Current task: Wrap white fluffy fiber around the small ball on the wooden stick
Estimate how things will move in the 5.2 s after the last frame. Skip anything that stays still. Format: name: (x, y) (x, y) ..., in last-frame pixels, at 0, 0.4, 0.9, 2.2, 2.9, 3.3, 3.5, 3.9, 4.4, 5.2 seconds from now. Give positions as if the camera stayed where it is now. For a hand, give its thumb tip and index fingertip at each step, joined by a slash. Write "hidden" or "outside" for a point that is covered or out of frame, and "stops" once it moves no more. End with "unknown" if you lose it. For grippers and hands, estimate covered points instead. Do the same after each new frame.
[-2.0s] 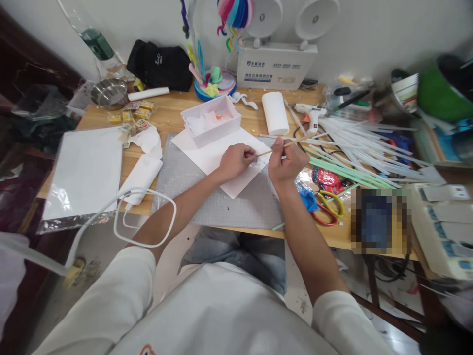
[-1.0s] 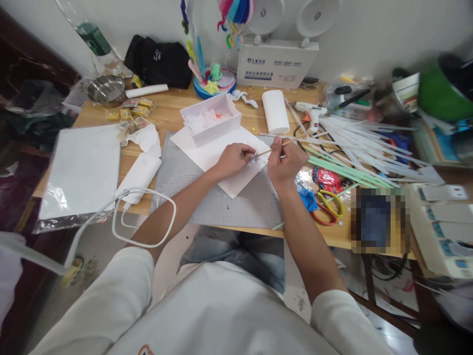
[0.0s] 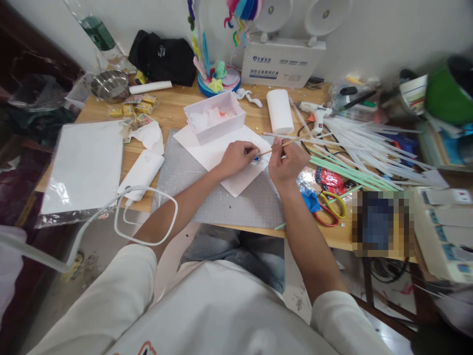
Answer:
wooden stick: (287, 144) (283, 140) (304, 145) (294, 144) (295, 145) (292, 144) (293, 144) (294, 144) (286, 146) (281, 144)
left hand: (256, 152)/(259, 155) (251, 158)/(259, 152) (245, 144)/(252, 141) (249, 174)/(251, 176) (249, 159)/(255, 160) (249, 158)/(256, 156) (254, 159)/(262, 156) (252, 155)/(259, 154) (254, 155)/(260, 155) (248, 154)/(259, 153)
right hand: (278, 139)/(272, 152) (275, 137)/(271, 152) (305, 138)/(288, 151) (284, 138)/(277, 154) (286, 139)/(276, 153) (284, 137)/(277, 152) (285, 137)/(277, 152) (288, 138)/(279, 152) (276, 141)/(272, 155) (272, 138)/(270, 154)

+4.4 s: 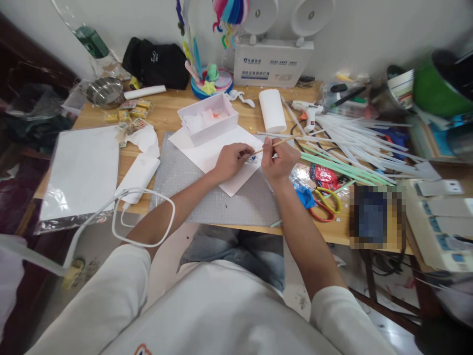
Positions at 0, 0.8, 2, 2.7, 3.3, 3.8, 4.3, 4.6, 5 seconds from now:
wooden stick: (278, 144) (273, 143) (286, 141) (288, 142) (287, 143) (285, 144) (283, 137) (273, 141) (277, 142)
white fiber tuft: hidden hidden hidden hidden (243, 150) (242, 153) (243, 148) (248, 147) (249, 142)
left hand: (249, 154)/(254, 154) (243, 154)/(253, 152) (211, 112)/(213, 106) (206, 109)/(208, 108) (250, 144)/(243, 144) (246, 147)/(235, 153) (248, 139)/(237, 149) (250, 142)/(242, 150) (247, 136)/(240, 145)
right hand: (267, 139)/(265, 153) (264, 137)/(264, 153) (278, 136)/(271, 151) (280, 136)/(271, 150) (281, 136)/(270, 151) (277, 137)/(268, 153) (269, 136)/(261, 145) (251, 143)/(251, 150) (264, 138)/(255, 147)

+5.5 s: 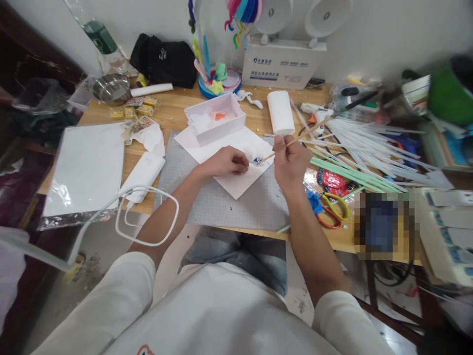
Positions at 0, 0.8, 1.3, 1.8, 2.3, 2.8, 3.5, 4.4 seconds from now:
wooden stick: (293, 141) (290, 145) (288, 146) (286, 146) (273, 141) (306, 145) (298, 145) (291, 147)
left hand: (249, 172)/(248, 170) (253, 160)/(254, 161) (253, 158)/(252, 159) (253, 158)/(252, 161) (248, 161)/(253, 155) (233, 136)/(238, 130) (217, 115)/(215, 115) (254, 169)/(253, 165)
right hand: (279, 135)/(275, 153) (279, 135)/(276, 154) (272, 140)/(275, 159) (269, 141)/(273, 158) (261, 137)/(266, 155) (302, 132)/(286, 150) (291, 134)/(281, 154) (272, 142)/(271, 160)

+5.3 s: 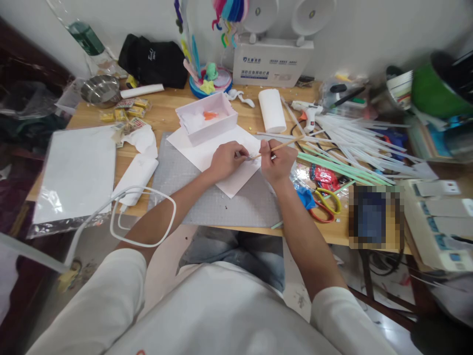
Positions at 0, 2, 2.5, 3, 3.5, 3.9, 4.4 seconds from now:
wooden stick: (279, 147) (277, 151) (275, 154) (233, 184) (221, 184) (273, 137) (271, 141)
white fiber tuft: hidden hidden hidden hidden (179, 107) (182, 167) (180, 156)
right hand: (264, 140)/(264, 157) (279, 133)/(270, 154) (282, 129)/(275, 155) (229, 184)/(227, 179) (225, 183)/(227, 178) (271, 145)/(271, 154) (269, 143)/(269, 150)

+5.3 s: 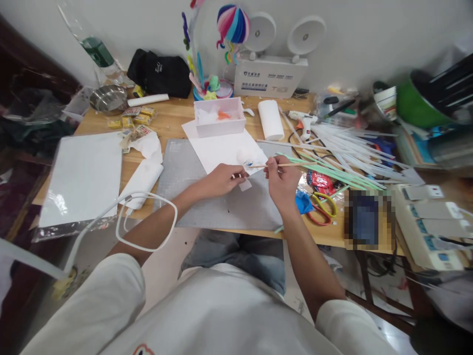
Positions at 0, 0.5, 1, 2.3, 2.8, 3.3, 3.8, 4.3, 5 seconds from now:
wooden stick: (279, 165) (283, 168) (282, 165) (279, 174) (280, 168) (303, 151) (285, 180) (284, 193) (308, 160)
left hand: (243, 180)/(246, 181) (244, 174)/(247, 175) (244, 169)/(247, 171) (249, 162)/(250, 163) (237, 143)/(240, 143) (218, 127)/(220, 120) (246, 190)/(245, 180) (234, 189)/(239, 185) (214, 142)/(213, 147)
right hand: (271, 157)/(266, 167) (277, 160)/(271, 168) (272, 156)/(267, 164) (267, 165)/(264, 171) (263, 159)/(262, 168) (283, 142)/(276, 154) (271, 171)/(269, 178) (275, 185)/(270, 188) (307, 148)/(293, 157)

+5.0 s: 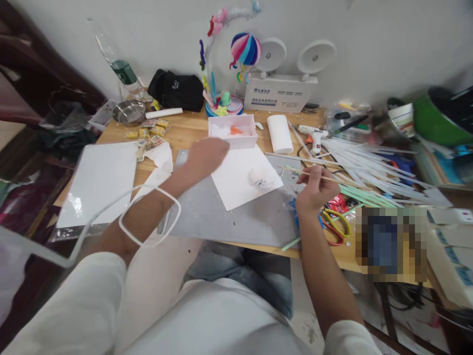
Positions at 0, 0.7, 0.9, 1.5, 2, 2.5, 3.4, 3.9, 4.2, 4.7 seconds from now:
wooden stick: (318, 177) (312, 179) (310, 180) (292, 189) (276, 176) (281, 176) (280, 175) (292, 209) (284, 207) (285, 208)
white fiber tuft: hidden hidden (224, 123) (253, 171) (257, 175) (260, 175) (260, 175) hidden hidden hidden
left hand: (222, 155)/(222, 158) (222, 125)/(222, 122) (221, 117)/(222, 117) (259, 174)/(255, 172) (264, 181)/(259, 173) (255, 175)/(257, 173) (258, 177)/(259, 169) (249, 193)/(251, 194) (252, 195)/(257, 197) (253, 191)/(258, 191)
right hand: (316, 165)/(302, 172) (310, 169)/(297, 174) (306, 170)/(293, 175) (283, 181)/(275, 176) (260, 174)/(263, 173) (264, 176)/(266, 169) (266, 179)/(267, 174) (283, 198)/(274, 195) (275, 198)/(271, 200) (278, 198)/(273, 200)

